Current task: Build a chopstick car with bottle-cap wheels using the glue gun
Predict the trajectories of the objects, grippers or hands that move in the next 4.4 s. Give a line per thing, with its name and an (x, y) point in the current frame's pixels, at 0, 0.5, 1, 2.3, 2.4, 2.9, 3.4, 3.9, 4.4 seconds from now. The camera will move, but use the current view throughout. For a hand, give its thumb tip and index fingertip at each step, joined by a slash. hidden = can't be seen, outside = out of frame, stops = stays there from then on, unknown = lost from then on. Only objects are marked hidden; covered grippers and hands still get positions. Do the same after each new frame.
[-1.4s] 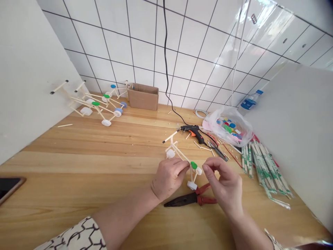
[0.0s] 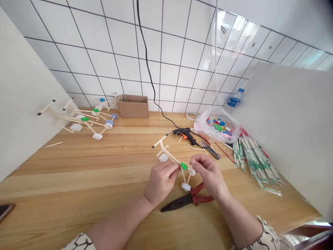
chopstick car with green seat and white cap wheels: (176, 160) (175, 159) (176, 159) (172, 155) stops
left hand: (180, 168)/(183, 170) (177, 166)/(180, 166) (174, 166)/(174, 166) (173, 169)/(183, 159) (172, 168)/(183, 158) (171, 168)/(182, 158) (171, 167)/(179, 156) (172, 168)/(181, 158) (173, 169)/(182, 158)
right hand: (191, 160)/(192, 165) (193, 161)/(192, 166) (189, 168)/(186, 165) (185, 161)/(183, 164) stops

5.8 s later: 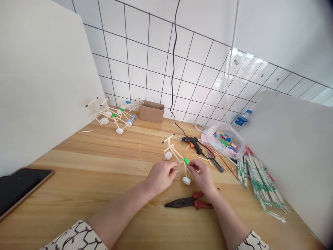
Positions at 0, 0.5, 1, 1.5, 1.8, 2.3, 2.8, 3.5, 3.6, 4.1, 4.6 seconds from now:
chopstick car with green seat and white cap wheels: (180, 156) (178, 156) (178, 157) (180, 156) (182, 155) (182, 155) (180, 155) (155, 141) (153, 141) (133, 136) (108, 128)
left hand: (176, 170)/(179, 169) (180, 169)/(180, 169) (182, 169)/(183, 173) (182, 168)/(180, 172) (178, 165)/(177, 162) (179, 165)/(183, 165) (177, 164)/(178, 167) (153, 149)/(156, 151) (152, 148)/(154, 150) (136, 142)/(136, 143) (115, 138)/(111, 134)
right hand: (189, 165)/(188, 167) (188, 167)/(185, 166) (187, 168)/(183, 168) (191, 169)/(188, 169) (195, 169)/(192, 170) (194, 171)/(191, 172) (194, 171)/(190, 172) stops

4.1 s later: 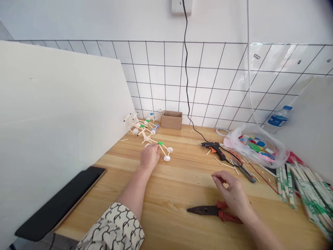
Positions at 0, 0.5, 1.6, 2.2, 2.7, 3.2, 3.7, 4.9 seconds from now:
chopstick car with green seat and white cap wheels: (156, 142) (138, 136) (133, 134) stops
left hand: (159, 148)/(159, 149) (143, 144)/(140, 141) (136, 139)/(137, 140) (134, 139)/(134, 137) (153, 151)/(152, 152) (213, 186)/(209, 196) (205, 185)/(205, 194) (204, 185)/(204, 190)
right hand: (214, 176)/(212, 180) (213, 176)/(211, 181) (211, 179)/(209, 184) (211, 179)/(208, 184) (211, 180)/(208, 184) (212, 179)/(213, 186) (210, 180)/(214, 190) (205, 189)/(211, 198)

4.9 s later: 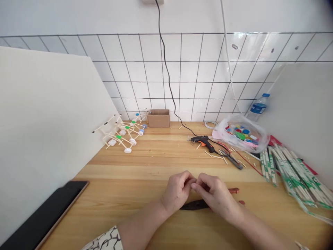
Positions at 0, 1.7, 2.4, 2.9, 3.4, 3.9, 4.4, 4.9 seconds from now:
red-handled pliers: (204, 204) (204, 204) (204, 204) (204, 204) (204, 204) (207, 205) (194, 162) (184, 148)
pair of wooden chopsticks: hidden hidden hidden (256, 146) (186, 166) (186, 173) (185, 172) (188, 175)
chopstick packet with green print: hidden hidden hidden (257, 146) (188, 165) (190, 170) (188, 170) (192, 174)
clear and green chopstick wrapper: hidden hidden hidden (256, 146) (186, 166) (187, 175) (186, 174) (189, 177)
left hand: (195, 181)/(195, 186) (192, 180)/(193, 183) (193, 180)/(193, 184) (202, 189)/(201, 189) (196, 172)/(195, 177) (188, 167)/(186, 174) (189, 166)/(186, 173) (191, 170)/(188, 178)
right hand: (195, 184)/(202, 192) (256, 159)/(257, 159) unknown

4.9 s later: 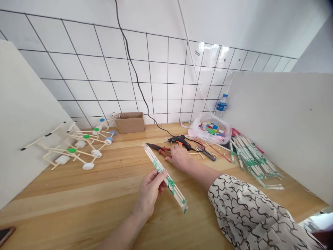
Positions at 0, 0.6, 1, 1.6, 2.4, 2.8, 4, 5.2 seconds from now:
pair of wooden chopsticks: (165, 178) (170, 180) (172, 182) (170, 181) (169, 181) (168, 177) (168, 176) (173, 180)
chopstick packet with green print: (167, 176) (172, 177) (175, 179) (179, 168) (220, 151) (223, 159) stops
clear and green chopstick wrapper: (166, 179) (171, 181) (173, 182) (172, 183) (170, 182) (170, 179) (170, 178) (180, 185)
left hand: (168, 172)/(166, 181) (175, 175)/(173, 185) (179, 179)/(179, 188) (175, 177)/(174, 182) (171, 173)/(170, 178) (172, 173)/(171, 178) (159, 164)/(162, 166) (165, 168)/(165, 169)
right hand: (166, 158)/(171, 150) (175, 190)/(178, 193) (179, 190)/(182, 193) (182, 178)/(186, 182) (221, 155)/(222, 156) (184, 178)/(184, 182) (184, 188)/(188, 196) (179, 188)/(177, 187)

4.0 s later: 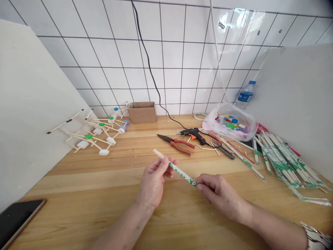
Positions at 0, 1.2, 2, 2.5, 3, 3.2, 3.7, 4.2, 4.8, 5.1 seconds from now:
pair of wooden chopsticks: (181, 172) (186, 177) (174, 165) (168, 157) (166, 159) (166, 157) (169, 158) (171, 155) (175, 161) (169, 174)
clear and green chopstick wrapper: (183, 175) (193, 184) (207, 182) hidden hidden hidden hidden hidden hidden hidden
left hand: (172, 159)/(174, 161) (178, 164)/(178, 165) (155, 149)/(155, 151) (150, 148)/(152, 149) (153, 148)/(153, 149) (153, 146)/(152, 148) (155, 149)/(155, 149) (155, 147)/(155, 146) (169, 160)/(169, 151) (182, 177)/(190, 172)
right hand: (197, 187)/(202, 196) (193, 188)/(189, 184) (207, 182)/(214, 195) unknown

